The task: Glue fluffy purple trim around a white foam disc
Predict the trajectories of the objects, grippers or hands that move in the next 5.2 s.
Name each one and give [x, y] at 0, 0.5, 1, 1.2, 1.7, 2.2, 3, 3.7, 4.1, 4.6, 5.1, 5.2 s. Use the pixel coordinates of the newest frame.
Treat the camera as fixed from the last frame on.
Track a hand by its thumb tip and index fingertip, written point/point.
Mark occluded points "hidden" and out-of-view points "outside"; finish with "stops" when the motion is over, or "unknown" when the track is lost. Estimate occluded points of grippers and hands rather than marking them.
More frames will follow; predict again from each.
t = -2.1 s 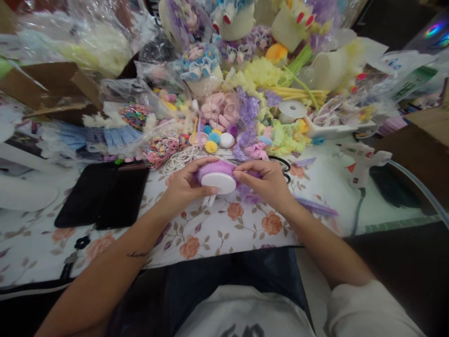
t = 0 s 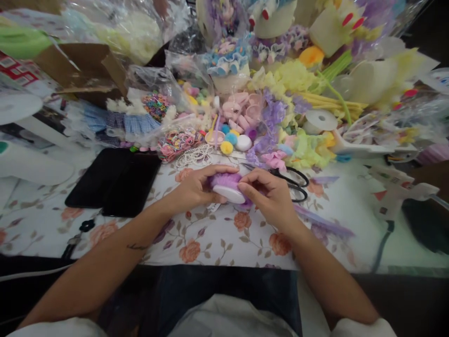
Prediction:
white foam disc with purple frills: [229, 190] [229, 192] [228, 189] [228, 186] [226, 184] [227, 183] [228, 183] [225, 176] [223, 173] [226, 176] [231, 188] [230, 190]
fluffy purple trim strip: [247, 201] [248, 203] [248, 202] [252, 195] [249, 194] [246, 192] [247, 198] [248, 192] [251, 185] [248, 185] [253, 199] [252, 201]
left hand: [229, 202]/[236, 172] [229, 204]/[236, 174] [228, 202]/[234, 169] [227, 199]/[232, 165] [227, 196]/[229, 161] [227, 196]/[229, 162] [229, 195]/[231, 163] [226, 188]/[225, 155] [223, 185]/[221, 152] [228, 187]/[224, 154] [232, 202]/[233, 164] [232, 203]/[232, 168]
right hand: [238, 183]/[241, 190] [237, 187]/[241, 195] [240, 186]/[241, 191] [251, 176]/[248, 181] [246, 180]/[246, 190] [244, 186]/[241, 192] [243, 178]/[245, 186] [241, 179]/[247, 181] [244, 181]/[248, 182] [238, 189]/[246, 195] [242, 186]/[243, 188] [239, 189]/[241, 191]

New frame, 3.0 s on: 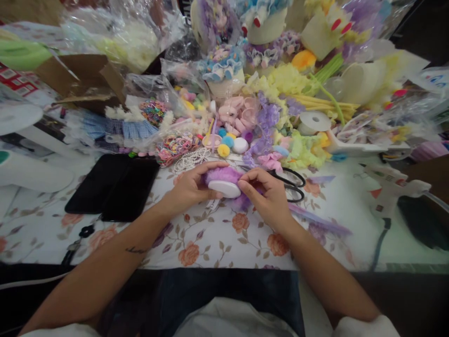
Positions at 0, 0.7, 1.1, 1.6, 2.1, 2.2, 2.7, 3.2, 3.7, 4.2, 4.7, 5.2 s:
white foam disc with purple frills: [224, 185] [221, 179] [219, 176] [223, 178] [228, 191] [227, 192] [228, 192] [229, 194] [229, 194] [228, 191] [229, 185] [234, 184]
fluffy purple trim strip: [243, 199] [244, 194] [247, 186] [244, 187] [249, 201] [249, 202] [250, 204] [250, 206] [250, 205] [249, 203] [251, 189] [250, 187]
left hand: [225, 197]/[227, 166] [222, 190]/[221, 158] [220, 188]/[217, 155] [225, 190]/[220, 157] [229, 204]/[230, 167] [229, 205]/[229, 170] [230, 205]/[228, 175] [231, 207]/[229, 176] [231, 207]/[230, 176] [231, 204]/[226, 169] [230, 197]/[220, 159] [226, 195]/[233, 181]
right hand: [239, 180]/[241, 188] [237, 182]/[243, 183] [240, 183]/[244, 184] [235, 191]/[243, 197] [238, 188]/[239, 190] [235, 191]/[237, 193] [234, 189]/[239, 194] [230, 193]/[242, 191] [231, 192]/[239, 189] [234, 189]/[236, 192] [226, 204]/[233, 167] [228, 194]/[234, 173]

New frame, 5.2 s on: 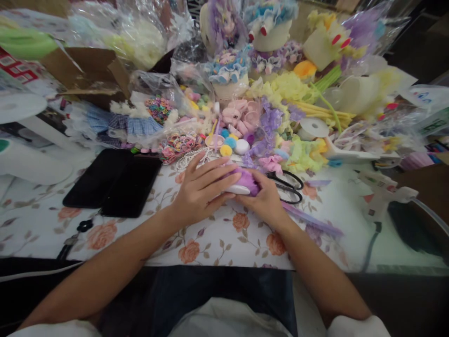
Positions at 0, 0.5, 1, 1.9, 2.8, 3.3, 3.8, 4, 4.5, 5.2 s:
white foam disc with purple frills: [237, 183] [243, 176] [246, 170] [233, 186] [232, 181] [220, 172] [227, 174] [220, 167] [227, 172] [234, 178]
fluffy purple trim strip: [253, 187] [260, 182] [265, 177] [248, 190] [250, 187] [245, 190] [252, 181] [245, 180] [212, 202] [217, 209]
left hand: [229, 194]/[237, 180] [228, 192]/[240, 177] [229, 189]/[237, 169] [233, 196]/[233, 171] [230, 190]/[226, 169] [221, 179]/[215, 160] [221, 181]/[228, 163] [210, 175]/[216, 155] [227, 178]/[220, 161] [214, 190]/[230, 170]
right hand: [231, 193]/[237, 173] [238, 184]/[247, 168] [242, 179]/[250, 166] [234, 189]/[233, 176] [234, 187]/[243, 161] [237, 190]/[234, 186] [250, 186]/[243, 178] [237, 182]/[239, 176] [215, 216]/[213, 212] [216, 214]/[215, 211]

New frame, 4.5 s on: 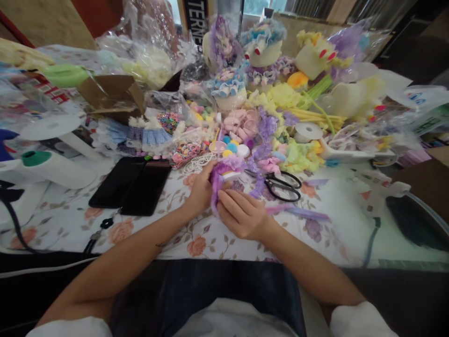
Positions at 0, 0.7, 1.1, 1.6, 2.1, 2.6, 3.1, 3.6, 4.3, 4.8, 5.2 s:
white foam disc with purple frills: [229, 173] [235, 178] [229, 181] [230, 185] [233, 188] [236, 191] [237, 193] [231, 179] stops
fluffy purple trim strip: [216, 199] [221, 205] [241, 212] [242, 212] [245, 212] [248, 214] [248, 215] [244, 208] stops
left hand: [229, 179]/[223, 164] [218, 188]/[232, 171] [238, 194]/[230, 175] [239, 197]/[233, 179] [239, 200]/[238, 164] [236, 199]/[244, 180] [239, 202]/[245, 187] [231, 190]/[237, 172] [233, 190]/[238, 172] [237, 193]/[239, 168] [235, 192]/[231, 164]
right hand: [219, 210]/[217, 207] [220, 209]/[219, 207] [250, 192]/[240, 189] [241, 185]/[232, 178] [240, 190]/[233, 172] [242, 181]/[240, 177] [242, 176]/[239, 179] [237, 183]/[244, 166] [248, 174]/[245, 169] [244, 185]/[231, 176] [258, 176]/[250, 161]

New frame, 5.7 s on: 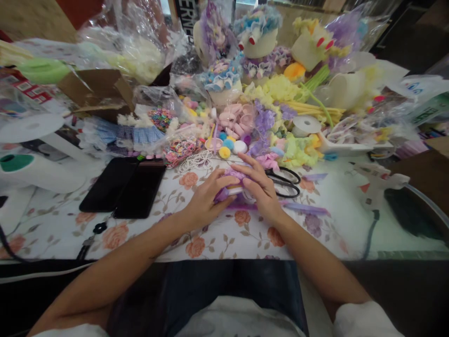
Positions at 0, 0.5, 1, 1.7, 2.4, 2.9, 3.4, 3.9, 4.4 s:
white foam disc with purple frills: [232, 185] [226, 178] [220, 173] [215, 167] [223, 172] stops
fluffy purple trim strip: [246, 207] [249, 205] [246, 205] [234, 201] stops
white hot glue gun: [381, 180] [381, 180] [381, 181] [272, 201] [257, 201] [260, 200] [258, 201] [257, 200] [262, 196]
left hand: [234, 197]/[238, 182] [229, 187]/[234, 171] [225, 177]/[220, 156] [217, 175]/[220, 160] [217, 181]/[228, 167] [220, 181]/[229, 166] [215, 180]/[230, 167] [212, 179]/[230, 167] [221, 179]/[229, 163]
right hand: [244, 178]/[230, 166] [289, 168]/[282, 157] [364, 191]/[368, 191] [260, 226]/[262, 237] [247, 218]/[247, 233] [248, 218]/[248, 232] [248, 220]/[248, 233] [248, 218]/[250, 232] [251, 215]/[252, 231]

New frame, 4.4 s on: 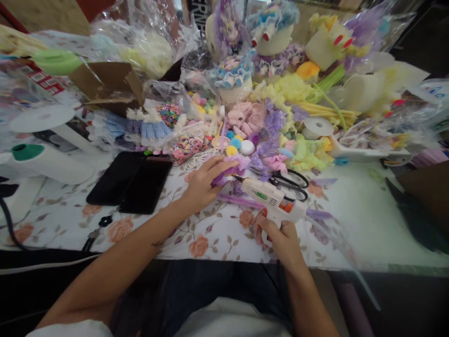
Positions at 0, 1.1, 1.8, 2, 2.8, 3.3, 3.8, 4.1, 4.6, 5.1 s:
white hot glue gun: [271, 199] [271, 199] [272, 199] [273, 199] [273, 199] [269, 202] [266, 205] stops
left hand: [227, 179]/[237, 163] [230, 180]/[235, 162] [231, 180]/[235, 162] [230, 179]/[235, 161] [230, 179]/[234, 161] [221, 174]/[232, 158] [219, 174]/[233, 160] [217, 174]/[236, 162] [220, 175]/[236, 162] [222, 175]/[236, 162]
right hand: [257, 217]/[258, 234] [257, 216]/[258, 232] [258, 216]/[260, 236] [259, 215]/[261, 234] [259, 215]/[258, 229] [256, 217]/[257, 233] [254, 220]/[247, 225] [253, 221]/[248, 231] [252, 220]/[251, 237] [254, 223]/[254, 238]

